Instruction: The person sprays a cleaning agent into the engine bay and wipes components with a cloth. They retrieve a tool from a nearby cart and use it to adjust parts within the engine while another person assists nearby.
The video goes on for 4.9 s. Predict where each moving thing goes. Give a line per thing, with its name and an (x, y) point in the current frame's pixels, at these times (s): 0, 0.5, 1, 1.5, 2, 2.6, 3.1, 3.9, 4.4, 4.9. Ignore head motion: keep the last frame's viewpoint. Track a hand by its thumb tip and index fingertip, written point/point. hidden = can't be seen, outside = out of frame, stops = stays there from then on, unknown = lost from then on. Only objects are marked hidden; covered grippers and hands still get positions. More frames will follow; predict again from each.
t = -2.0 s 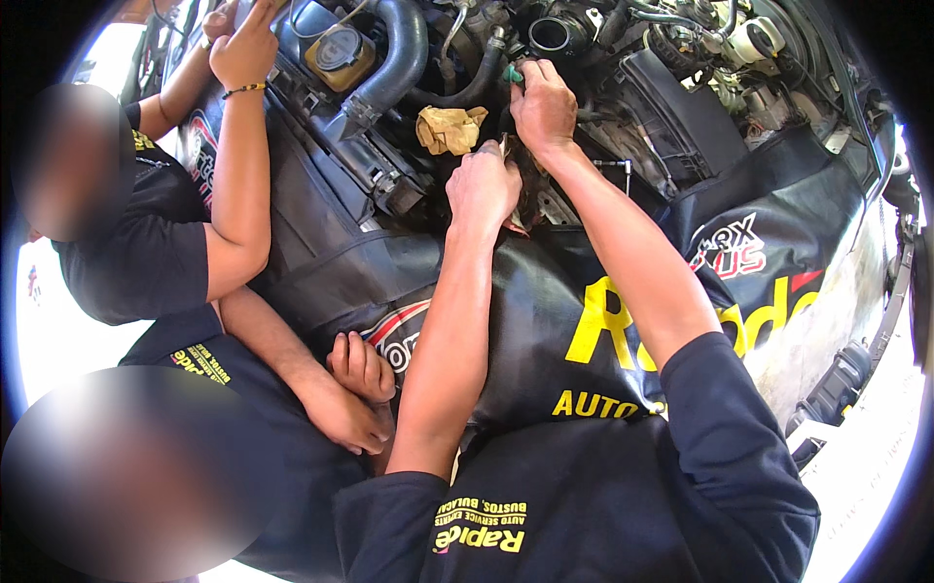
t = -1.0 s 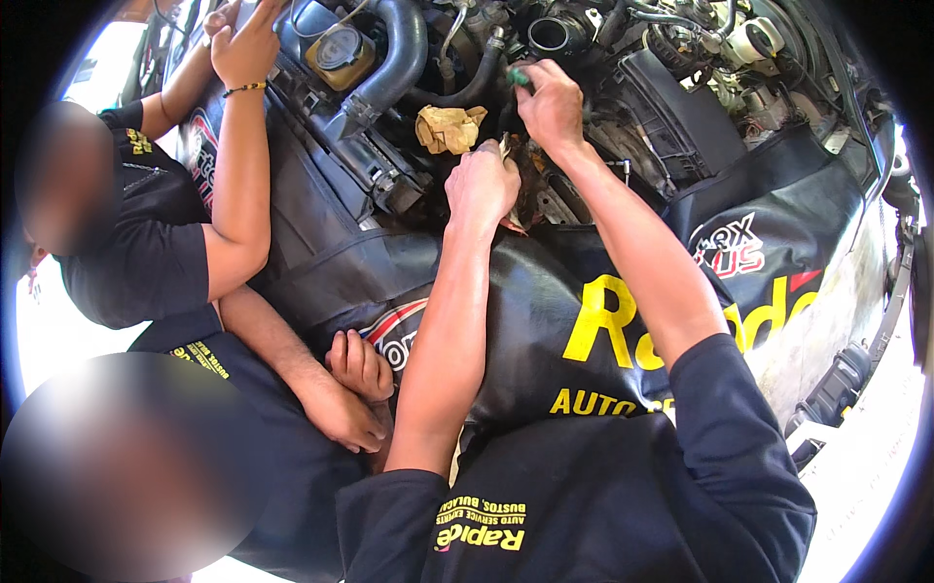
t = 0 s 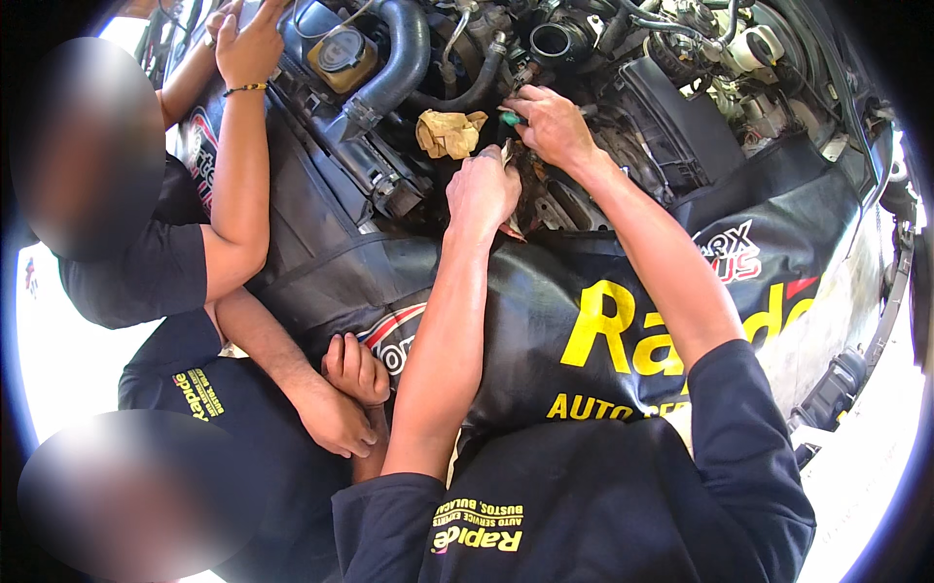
green rag: (511, 117) (523, 99) (527, 94) (549, 78) (531, 88) (546, 81) (557, 84) (544, 80) (544, 84) (537, 90)
right hand: (514, 113)/(511, 96) (525, 101)/(518, 78) (523, 96)/(520, 82) (542, 78)/(547, 65) (524, 88)/(527, 77) (542, 71)/(549, 62) (550, 73)/(559, 65) (535, 82)/(540, 84) (533, 81)/(542, 79) (523, 85)/(528, 78)

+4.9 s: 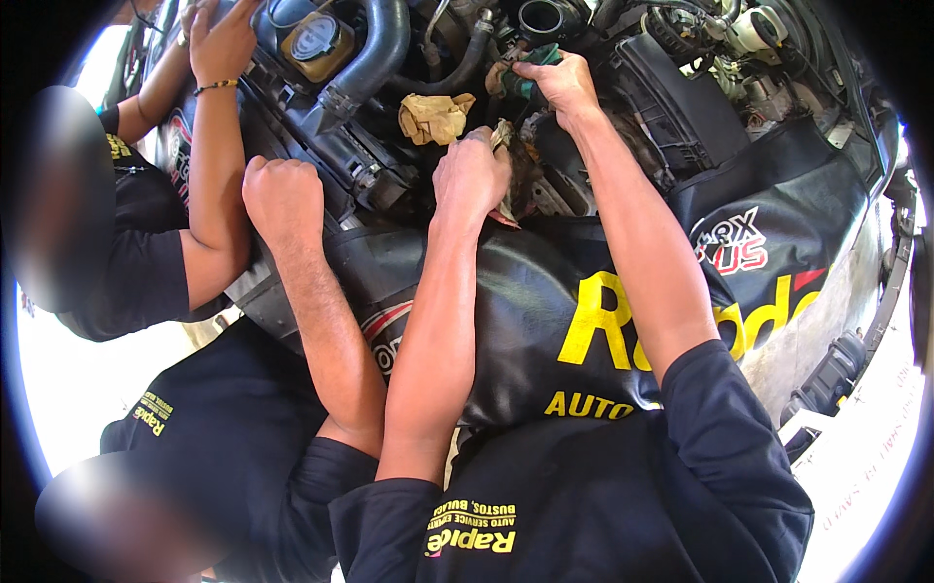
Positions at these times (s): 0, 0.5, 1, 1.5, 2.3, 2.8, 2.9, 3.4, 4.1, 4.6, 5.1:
green rag: (528, 70) (523, 74) (438, 89) (406, 332) (408, 293) (395, 440) (384, 448) (411, 503) (364, 488) (392, 479) (418, 524)
dirty orange and pink rag: (504, 168) (523, 169) (505, 182) (486, 411) (474, 390) (431, 477) (425, 478) (433, 509) (370, 545) (394, 496) (499, 536)
crumpled tan paper wad: (435, 118) (435, 118) (435, 118) (414, 115) (673, 183) (414, 509) (393, 485) (327, 494) (357, 426) stops
left hand: (503, 149)/(489, 145) (492, 141)/(491, 135) (482, 101)/(448, 99) (444, 379)/(408, 322) (435, 332)/(429, 296) (407, 469)/(410, 444) (393, 469)/(396, 456) (411, 517)/(424, 508) (329, 526)/(337, 526) (361, 504)/(368, 485) (488, 547)/(482, 535)
right hand: (512, 65)/(517, 58) (508, 66)/(518, 57) (433, 57)/(429, 69) (415, 146)/(421, 93) (679, 135)/(622, 28) (414, 507)/(399, 483) (386, 484)/(382, 466) (352, 491)/(358, 465) (355, 489)/(346, 482) (390, 480)/(376, 476) (405, 526)/(404, 524)

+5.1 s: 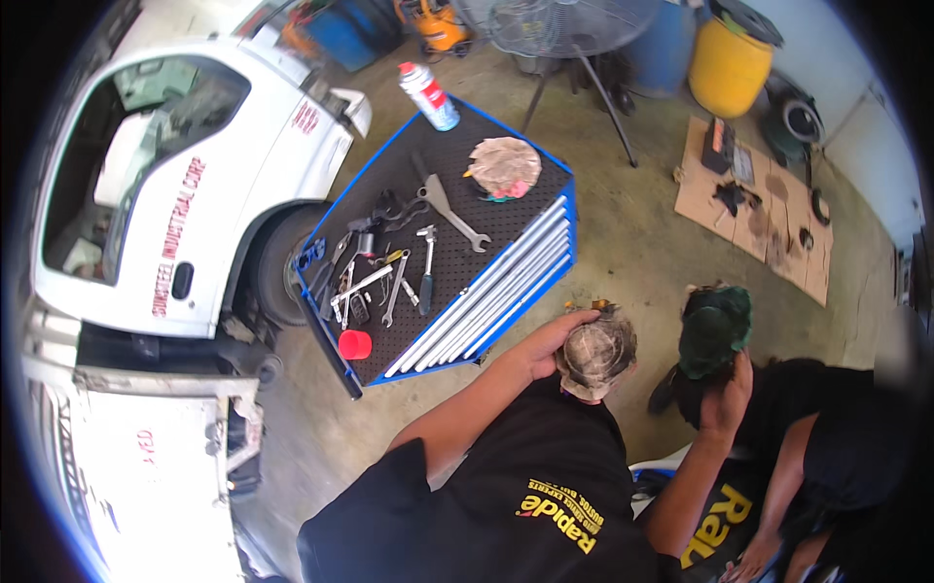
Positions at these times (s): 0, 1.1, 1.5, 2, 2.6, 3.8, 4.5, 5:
green rag: (714, 331) (444, 159) (444, 159) hidden hidden hidden hidden hidden
dirty orange and pink rag: (595, 351) (618, 245) (725, 409) outside outside outside outside outside
left hand: (596, 312)/(613, 325) (523, 175)/(597, 219) (717, 364)/(732, 402) outside outside outside outside outside
right hand: (739, 350)/(732, 327) (611, 259)/(623, 228) (707, 449)/(720, 416) outside outside outside outside outside

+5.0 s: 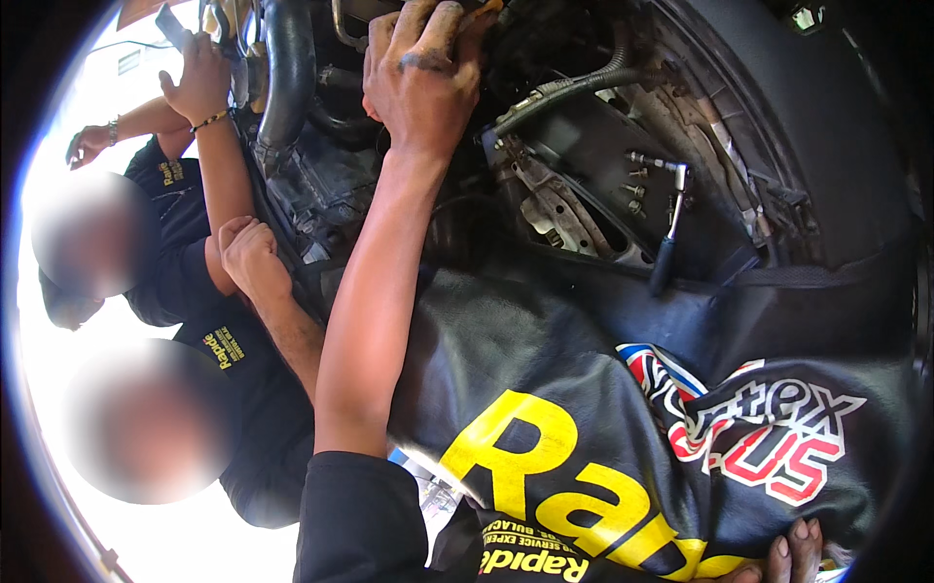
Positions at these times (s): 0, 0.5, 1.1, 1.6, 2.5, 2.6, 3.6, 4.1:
dirty orange and pink rag: (430, 58) (425, 68) (444, 70) outside (473, 28) (477, 28) (462, 35) (474, 39)
left hand: (476, 22)/(467, 18) (427, 17)/(395, 16) (409, 24)/(411, 17) outside (489, 48)/(472, 14) (485, 47)/(471, 18) (464, 26)/(456, 18) (477, 50)/(462, 44)
right hand: (757, 575)/(790, 532) (757, 568)/(776, 540) (746, 582)/(774, 546) outside/(763, 553) outside/(766, 562) outside/(767, 563) outside/(765, 561) outside/(761, 563)

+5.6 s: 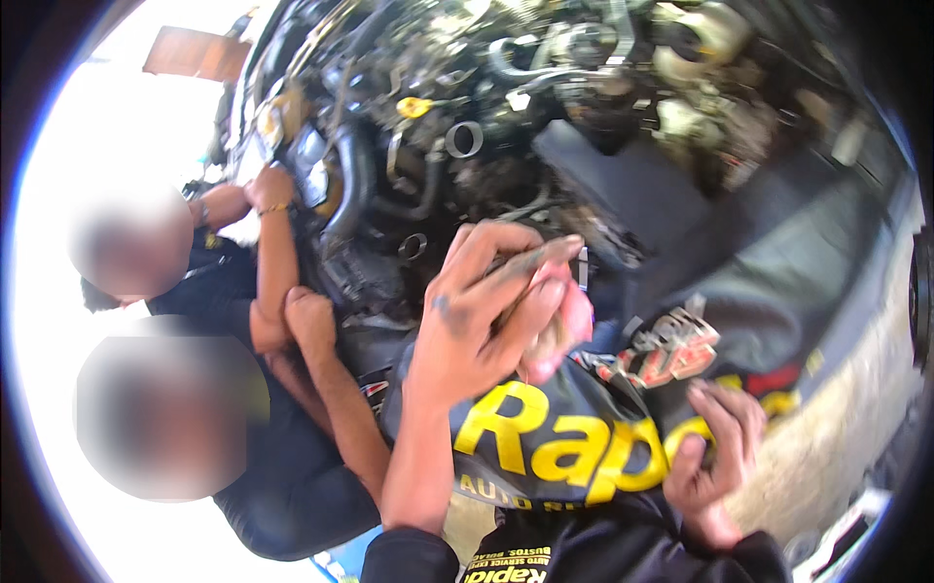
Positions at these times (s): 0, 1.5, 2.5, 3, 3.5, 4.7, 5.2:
dirty orange and pink rag: (555, 321) outside outside stops
left hand: (553, 292)/(559, 248) outside outside outside outside/(753, 580) (724, 565)/(726, 547) (634, 564)/(628, 557)
right hand: (682, 439)/(700, 394) outside outside outside outside outside outside

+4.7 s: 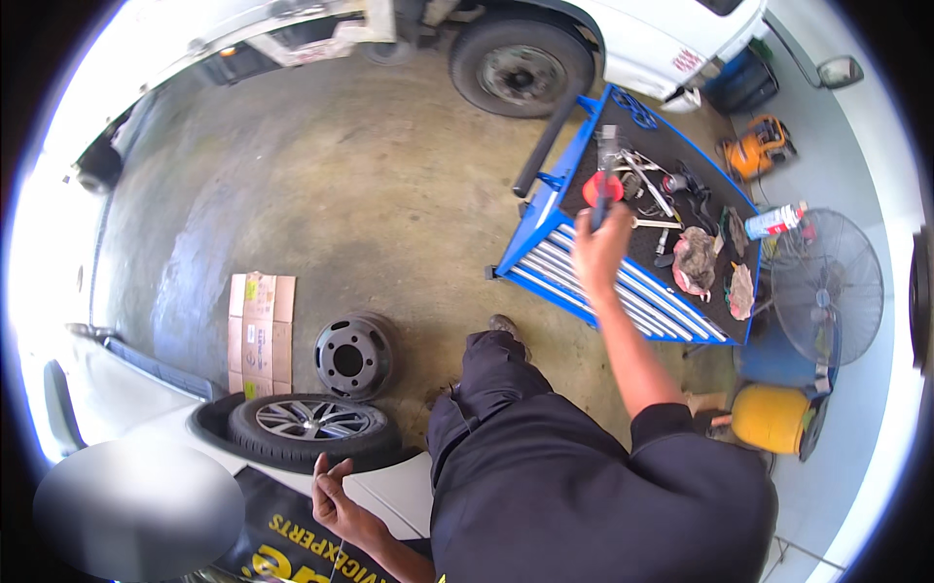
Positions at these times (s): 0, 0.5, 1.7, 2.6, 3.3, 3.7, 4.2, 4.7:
dark-handled slip-joint pliers: (604, 178) (666, 195) (669, 190) hidden hidden hidden hidden hidden
long-nose pliers with blue and black handles: hidden hidden (585, 330) (409, 357) outside outside hidden hidden
blue tool cart drawer: (595, 296) (595, 296) (583, 325) (568, 307) hidden hidden hidden hidden
left hand: (317, 474)/(324, 454) (533, 270)/(538, 274) (500, 341)/(502, 352) (419, 393)/(403, 328) outside/(308, 577) outside outside outside
right hand: (587, 214)/(604, 206) (663, 226)/(667, 214) (572, 342)/(577, 351) (457, 353)/(452, 337) outside outside outside outside

